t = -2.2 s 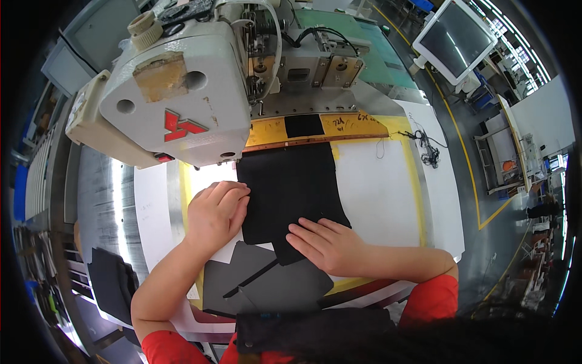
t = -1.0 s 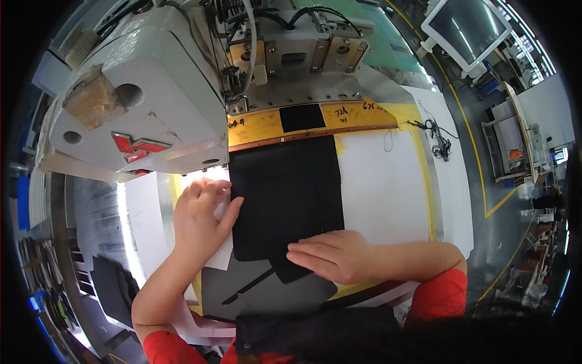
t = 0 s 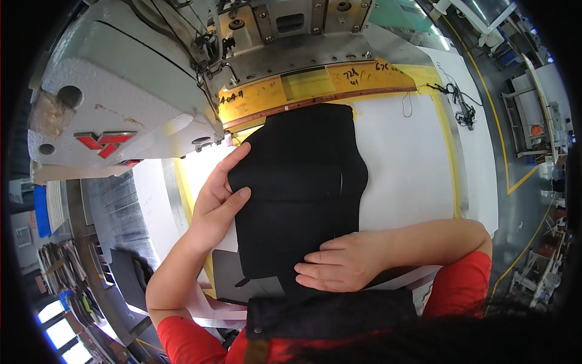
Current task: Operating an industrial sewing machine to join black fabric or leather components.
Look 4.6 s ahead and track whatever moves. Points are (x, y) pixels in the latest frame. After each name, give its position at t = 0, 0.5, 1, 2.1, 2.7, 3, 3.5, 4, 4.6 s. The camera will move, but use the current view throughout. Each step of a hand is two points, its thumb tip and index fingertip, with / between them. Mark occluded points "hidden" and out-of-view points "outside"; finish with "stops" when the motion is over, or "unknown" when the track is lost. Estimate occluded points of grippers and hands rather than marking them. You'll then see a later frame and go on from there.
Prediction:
joined black fabric assembly: (298, 196) (331, 190) (527, 220) (454, 244) hidden hidden hidden hidden hidden
black rounded rectangular fabric panel: hidden hidden hidden hidden (125, 298) (138, 282) (157, 268) (189, 235) (187, 219)
left hand: (250, 192)/(247, 145) (247, 189)/(246, 139) (246, 176)/(246, 133) (253, 181)/(259, 151) (158, 259)/(150, 250) (135, 267)/(128, 263) (154, 226)/(156, 233) (201, 195)/(192, 177) (198, 167)/(185, 168)
right hand: (321, 280)/(304, 275) (409, 253)/(390, 242) (554, 239)/(557, 236) (478, 241)/(477, 239) (300, 186)/(294, 185) (279, 181)/(276, 179) (280, 181)/(277, 180) (255, 185)/(224, 188) (238, 188)/(222, 185)

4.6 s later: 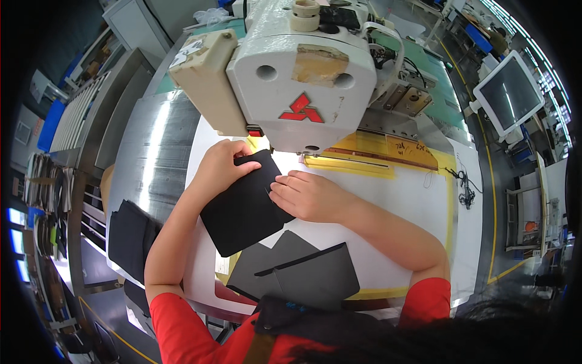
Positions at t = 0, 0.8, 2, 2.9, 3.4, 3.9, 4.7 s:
black rounded rectangular fabric panel: (246, 205) (359, 164) (369, 149) stops
left hand: (257, 169)/(244, 164) (342, 201)/(345, 164) (342, 208)/(343, 163) (337, 210)/(339, 170) (338, 208)/(340, 172) (339, 209)/(341, 174) (334, 207)/(335, 172)
right hand: (287, 200)/(276, 192) (366, 189)/(361, 174) (356, 196)/(371, 163) (356, 202)/(371, 166) (359, 199)/(374, 169) stops

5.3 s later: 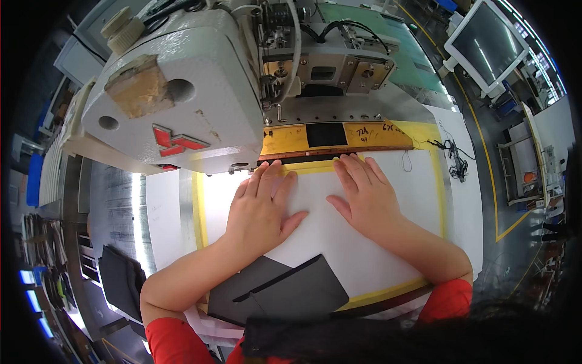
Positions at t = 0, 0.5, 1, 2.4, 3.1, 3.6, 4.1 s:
notched black panel with gray backing: (297, 292) (297, 292) (297, 295) (314, 218) (314, 205) stops
left hand: (300, 214)/(289, 174) (301, 214)/(291, 173) (295, 204)/(290, 173) (288, 202)/(278, 187) (292, 211)/(280, 174) stops
right hand: (331, 198)/(338, 163) (332, 198)/(339, 164) (317, 275)/(312, 252) (310, 181)/(314, 176) (286, 162)/(304, 159) (294, 159)/(318, 156) (315, 182)/(317, 164)

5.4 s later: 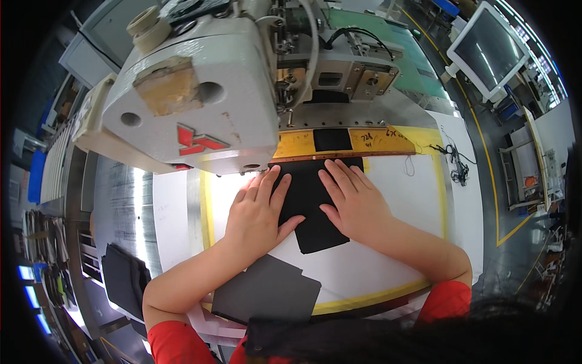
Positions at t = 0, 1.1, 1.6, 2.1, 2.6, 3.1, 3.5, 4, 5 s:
notched black panel with gray backing: (312, 205) (312, 204) (308, 205) (306, 207) (310, 207) (302, 208) (301, 206) (301, 206) (296, 207)
left hand: (297, 217)/(285, 176) (296, 218)/(286, 178) (288, 217)/(281, 177) (290, 214)/(278, 179) (287, 211)/(276, 180) (347, 218)/(343, 180) (347, 215)/(341, 178) (347, 215)/(341, 182) (344, 218)/(338, 182)
right hand: (325, 208)/(323, 172) (328, 208)/(323, 171) (323, 210)/(320, 173) (324, 212)/(322, 176) (342, 210)/(340, 178) (347, 204)/(345, 174) (351, 192)/(348, 171) (342, 159)/(349, 150) (360, 192)/(353, 179)

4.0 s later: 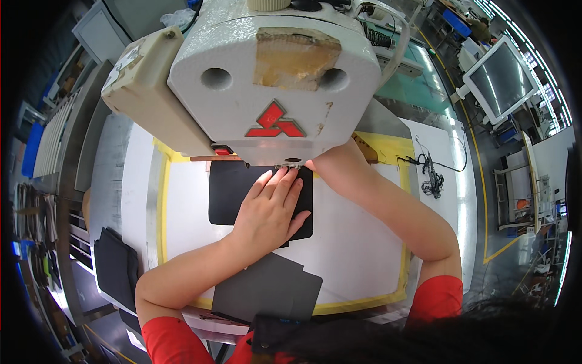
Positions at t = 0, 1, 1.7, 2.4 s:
left hand: (302, 214)/(298, 181) (298, 216)/(293, 181) (290, 214)/(290, 181) (267, 195)/(276, 189)
right hand: (300, 160)/(308, 152) (316, 193)/(309, 180) (308, 192)/(303, 184) (287, 230)/(281, 215)

